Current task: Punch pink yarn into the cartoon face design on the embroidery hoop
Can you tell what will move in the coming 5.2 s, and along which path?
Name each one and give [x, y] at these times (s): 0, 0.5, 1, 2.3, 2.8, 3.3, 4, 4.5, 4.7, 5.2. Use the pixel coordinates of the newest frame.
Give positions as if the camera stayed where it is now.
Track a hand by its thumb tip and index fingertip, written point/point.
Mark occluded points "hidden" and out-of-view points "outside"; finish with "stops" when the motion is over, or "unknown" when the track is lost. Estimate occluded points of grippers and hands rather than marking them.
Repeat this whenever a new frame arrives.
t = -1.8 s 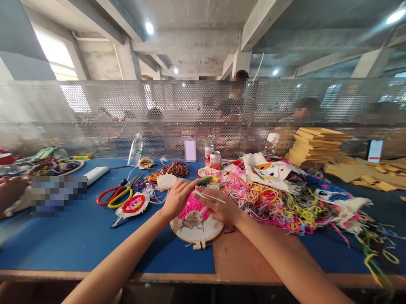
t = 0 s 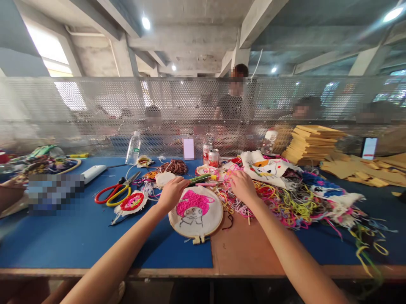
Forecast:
pink yarn strand: [208, 183] [210, 183] [210, 183] [210, 184] [211, 183] [219, 180] [207, 185] [204, 198] [204, 200] [202, 186]
left hand: [188, 184]/[191, 183] [189, 186]/[195, 182] [189, 187]/[194, 184] [189, 187]/[194, 185] [189, 186]/[194, 185] [189, 185]/[192, 184] [193, 191]/[194, 189] [202, 204]/[203, 196] [204, 205]/[204, 197] [202, 189]/[199, 189]
right hand: [232, 180]/[229, 178] [240, 177]/[237, 178] [227, 186]/[227, 186] [233, 186]/[228, 186] [235, 183]/[233, 184] [239, 169]/[243, 171] [217, 185]/[214, 188] [204, 202]/[204, 208] [203, 202]/[204, 209] [203, 187]/[201, 193]

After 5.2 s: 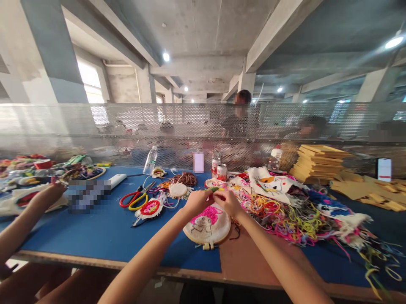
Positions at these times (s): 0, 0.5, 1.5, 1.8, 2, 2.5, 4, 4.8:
pink yarn strand: [213, 195] [211, 196] [217, 188] [217, 189] [217, 190] [204, 192] [217, 194] [212, 196]
left hand: [213, 198]/[210, 198] [211, 199]/[207, 200] [187, 184]/[183, 189] [181, 185]/[177, 192] [179, 189]/[176, 195] [199, 186]/[196, 195] [207, 193]/[203, 206] unknown
right hand: [214, 196]/[211, 201] [214, 199]/[210, 200] [255, 181]/[254, 181] [258, 181]/[257, 180] [262, 181]/[257, 181] [217, 190]/[213, 185] [229, 187]/[228, 186] [214, 199]/[215, 196]

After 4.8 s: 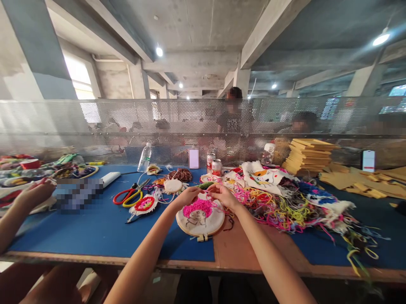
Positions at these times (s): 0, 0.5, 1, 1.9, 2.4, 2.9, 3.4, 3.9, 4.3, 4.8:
right hand: [208, 193]/[209, 191] [206, 194]/[203, 192] [211, 188]/[209, 195] [214, 189]/[214, 191] [209, 196]/[209, 198] [209, 197]/[207, 199] [208, 197]/[206, 199] [215, 192]/[213, 194] [220, 189]/[219, 191] [221, 189]/[219, 193]

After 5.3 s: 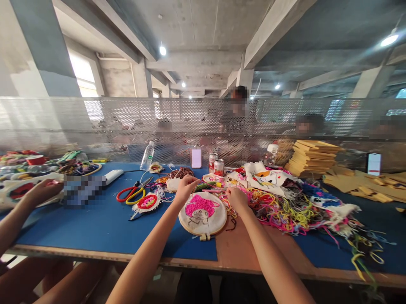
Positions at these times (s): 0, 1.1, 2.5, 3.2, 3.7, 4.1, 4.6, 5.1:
left hand: [200, 180]/[200, 184] [205, 184]/[205, 188] [208, 188]/[208, 193] [208, 184]/[206, 190] [208, 185]/[206, 188] [203, 183]/[203, 185] [207, 186]/[209, 188] [202, 185]/[202, 188]
right hand: [230, 192]/[227, 195] [210, 191]/[209, 194] [211, 189]/[208, 189] [212, 189]/[211, 191] [212, 189]/[214, 193] stops

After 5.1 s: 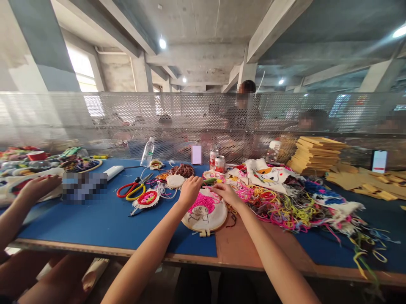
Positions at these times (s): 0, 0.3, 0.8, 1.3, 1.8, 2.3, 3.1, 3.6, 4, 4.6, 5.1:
pink yarn strand: [207, 185] [212, 186] [215, 186] [210, 187] [212, 186] [211, 189] [196, 182] [184, 186] [193, 181] [202, 179] [208, 177]
left hand: [202, 182]/[201, 185] [208, 189]/[208, 193] [209, 188]/[211, 192] [207, 186]/[210, 190] [207, 187]/[211, 190] [208, 187]/[212, 189] [201, 163]/[201, 163] [177, 157]/[178, 157] [173, 159]/[174, 158] [179, 169]/[178, 168] [183, 166]/[183, 166]
right hand: [211, 188]/[211, 191] [215, 184]/[215, 187] [216, 187]/[216, 190] [216, 192]/[219, 195] [219, 188]/[219, 192] [211, 194]/[213, 198] [194, 196]/[189, 192] [184, 203]/[180, 208] [205, 192]/[200, 196] [223, 188]/[220, 190] [226, 187]/[223, 189]

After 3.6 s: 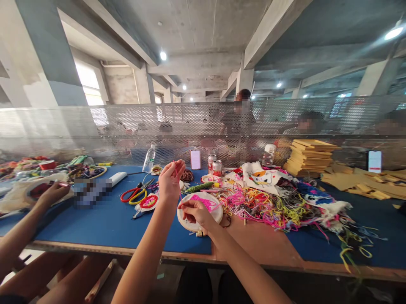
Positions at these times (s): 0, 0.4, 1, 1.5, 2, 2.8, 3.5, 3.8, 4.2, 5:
pink yarn strand: [181, 189] [190, 185] [200, 183] [205, 181] [241, 150] [240, 152] [209, 180] [209, 182] [212, 185] [212, 186]
left hand: [175, 163]/[175, 164] [172, 165]/[173, 165] [178, 174]/[177, 173] [182, 171]/[182, 171] [191, 179]/[191, 178] unknown
right hand: [181, 205]/[178, 210] [201, 195]/[197, 199] [219, 191]/[217, 193] [222, 190]/[220, 193] [246, 177]/[243, 178] [245, 178]/[242, 178] [235, 187]/[231, 189] [234, 187]/[231, 189] [232, 189]/[228, 191] [231, 191]/[227, 195]

